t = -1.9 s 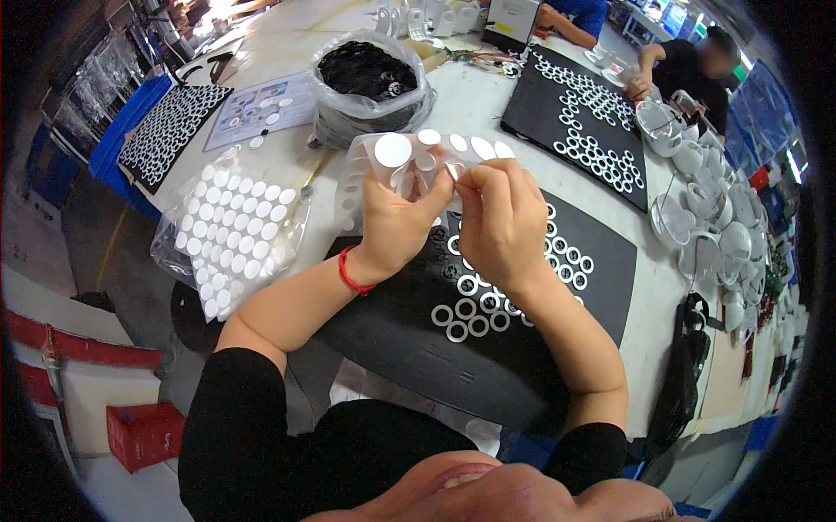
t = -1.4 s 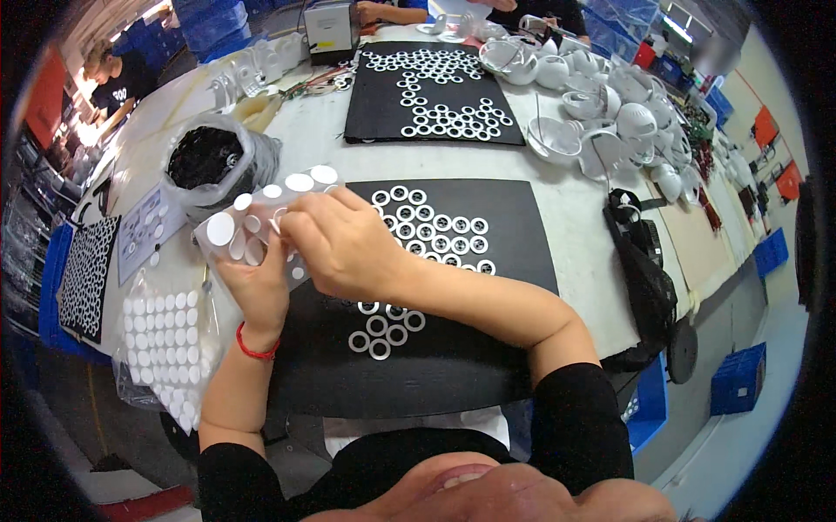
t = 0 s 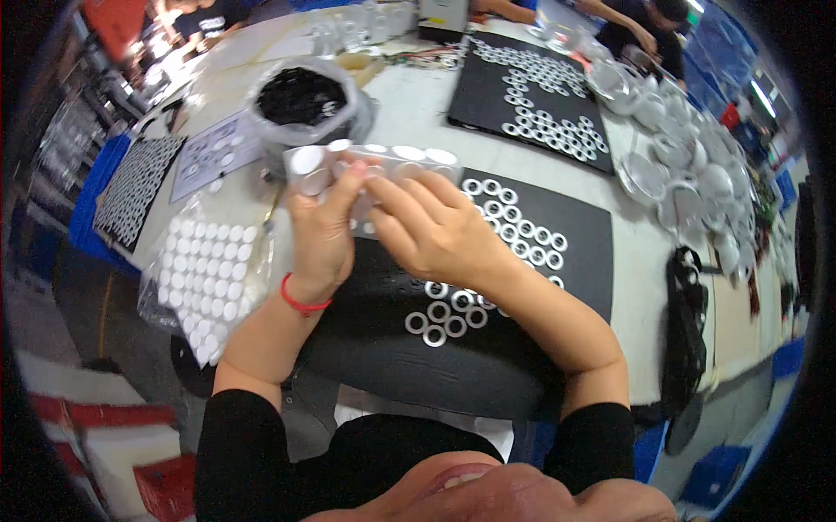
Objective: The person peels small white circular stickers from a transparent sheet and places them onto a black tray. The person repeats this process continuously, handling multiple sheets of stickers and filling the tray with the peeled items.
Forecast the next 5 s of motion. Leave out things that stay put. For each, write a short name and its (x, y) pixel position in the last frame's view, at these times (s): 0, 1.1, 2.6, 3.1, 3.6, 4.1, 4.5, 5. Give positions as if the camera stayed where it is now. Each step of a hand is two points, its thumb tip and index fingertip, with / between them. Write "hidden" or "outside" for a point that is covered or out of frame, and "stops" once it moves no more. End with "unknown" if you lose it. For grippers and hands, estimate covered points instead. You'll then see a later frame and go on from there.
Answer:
transparent sheet of white round stickers: (366, 172) (328, 152) (338, 178) (341, 176) (349, 149) (348, 156) (357, 158) (373, 165)
white ring sticker: hidden (431, 191) (413, 282) (418, 276) stops
left hand: (358, 165)/(360, 158) (312, 137)/(311, 125) (320, 132)/(320, 123) (324, 132)/(324, 123) (339, 154)/(328, 138) (323, 152)/(326, 137) (330, 158)/(334, 144) (337, 165)/(335, 145)
right hand: (388, 231)/(386, 209) (449, 177)/(453, 177) (425, 268)/(431, 265) (428, 255)/(433, 255) (426, 251)/(431, 246) (429, 185)/(444, 178) (460, 151)/(479, 148) (442, 155)/(460, 144)

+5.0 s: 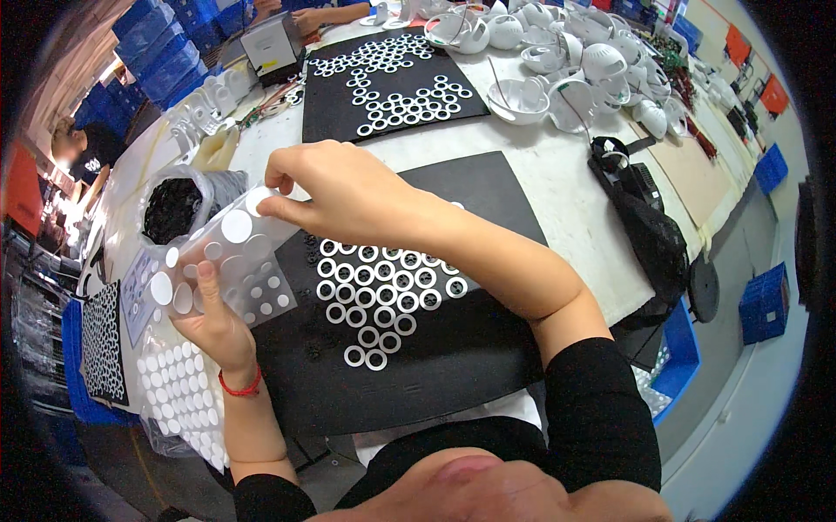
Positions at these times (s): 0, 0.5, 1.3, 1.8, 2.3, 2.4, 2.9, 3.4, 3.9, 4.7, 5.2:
transparent sheet of white round stickers: (222, 248) (230, 238) (225, 237) (229, 249) (235, 249) (236, 251) (239, 254) (229, 242) (230, 242) (220, 248) (228, 250)
left hand: (198, 264)/(192, 247) (208, 267)/(199, 245) (203, 260)/(205, 222) (213, 263)/(216, 224) (229, 257)/(226, 232) (232, 254)/(226, 232) (241, 253)/(235, 231) (258, 248)/(235, 216) (264, 244)/(232, 218) (261, 257)/(230, 227) (255, 259)/(225, 238)
right hand: (267, 208)/(283, 185) (265, 188)/(274, 163) (275, 173)/(274, 133) (258, 252)/(238, 233) (271, 257)/(247, 243) (273, 258)/(253, 247) (276, 259)/(263, 248) (273, 233)/(256, 221) (278, 234)/(251, 230) (273, 244)/(253, 238) (273, 252)/(256, 241)

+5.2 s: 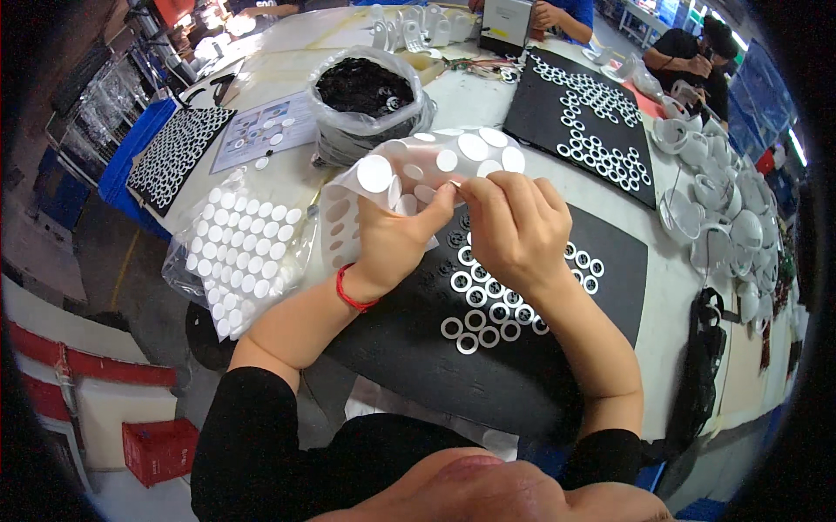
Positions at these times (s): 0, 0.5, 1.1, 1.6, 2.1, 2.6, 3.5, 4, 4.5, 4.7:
transparent sheet of white round stickers: (434, 164) (433, 158) (430, 161) (430, 163) (434, 161) (400, 143) (359, 137) (362, 141) stops
white ring sticker: (456, 187) (467, 184) (456, 185) (461, 186) hidden hidden (458, 229) (459, 235) (450, 240) (452, 239)
left hand: (452, 190)/(440, 153) (462, 193)/(448, 145) (463, 186)/(446, 147) (461, 189)/(446, 145) (433, 180)/(425, 146) (393, 153)/(385, 131) (382, 140)/(353, 109) (388, 145)/(362, 111) (385, 140)/(355, 109) (384, 140)/(354, 110)
right hand: (475, 198)/(473, 178) (485, 181)/(489, 174) (479, 184)/(484, 180) (476, 194)/(477, 182) (450, 229)/(448, 201) (449, 220)/(447, 200) (468, 219)/(471, 222) (468, 225)/(476, 223) (458, 231)/(465, 230) (460, 230)/(468, 230)

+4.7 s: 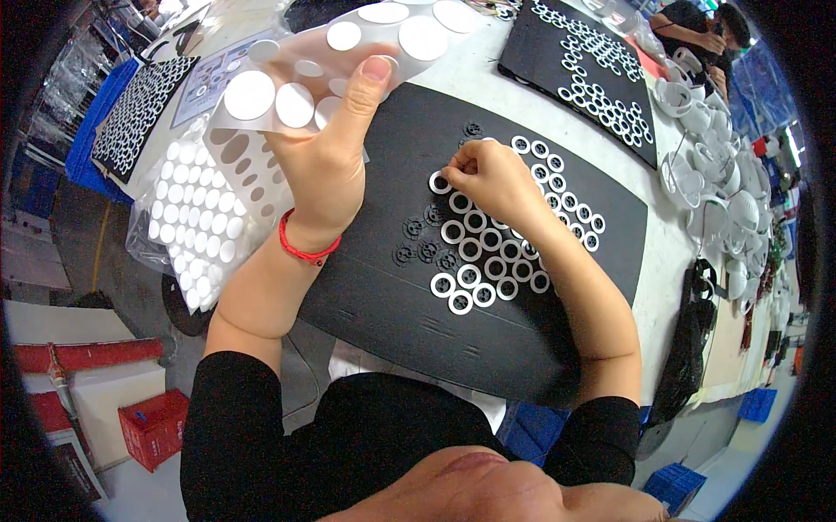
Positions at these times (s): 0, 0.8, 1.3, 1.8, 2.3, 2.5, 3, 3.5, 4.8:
transparent sheet of white round stickers: (345, 68) (394, 73) (433, 88) (450, 104) (435, 90) (451, 93) (454, 98) (460, 89) (433, 75)
left hand: (367, 65)/(330, 29) (427, 90)/(420, 55) (442, 113)/(436, 69) (384, 69)/(441, 66) (402, 89)/(413, 60) (404, 91)/(412, 63) (409, 98)/(415, 63) (433, 125)/(418, 65) (403, 90)/(401, 58)
right hand: (451, 173)/(459, 174) (471, 115)/(472, 118) (479, 95)/(471, 82) (485, 96)/(477, 85) (470, 86)/(459, 79) (484, 81)/(466, 94) (476, 86)/(464, 86) (482, 79)/(468, 56) (470, 89)/(479, 81)

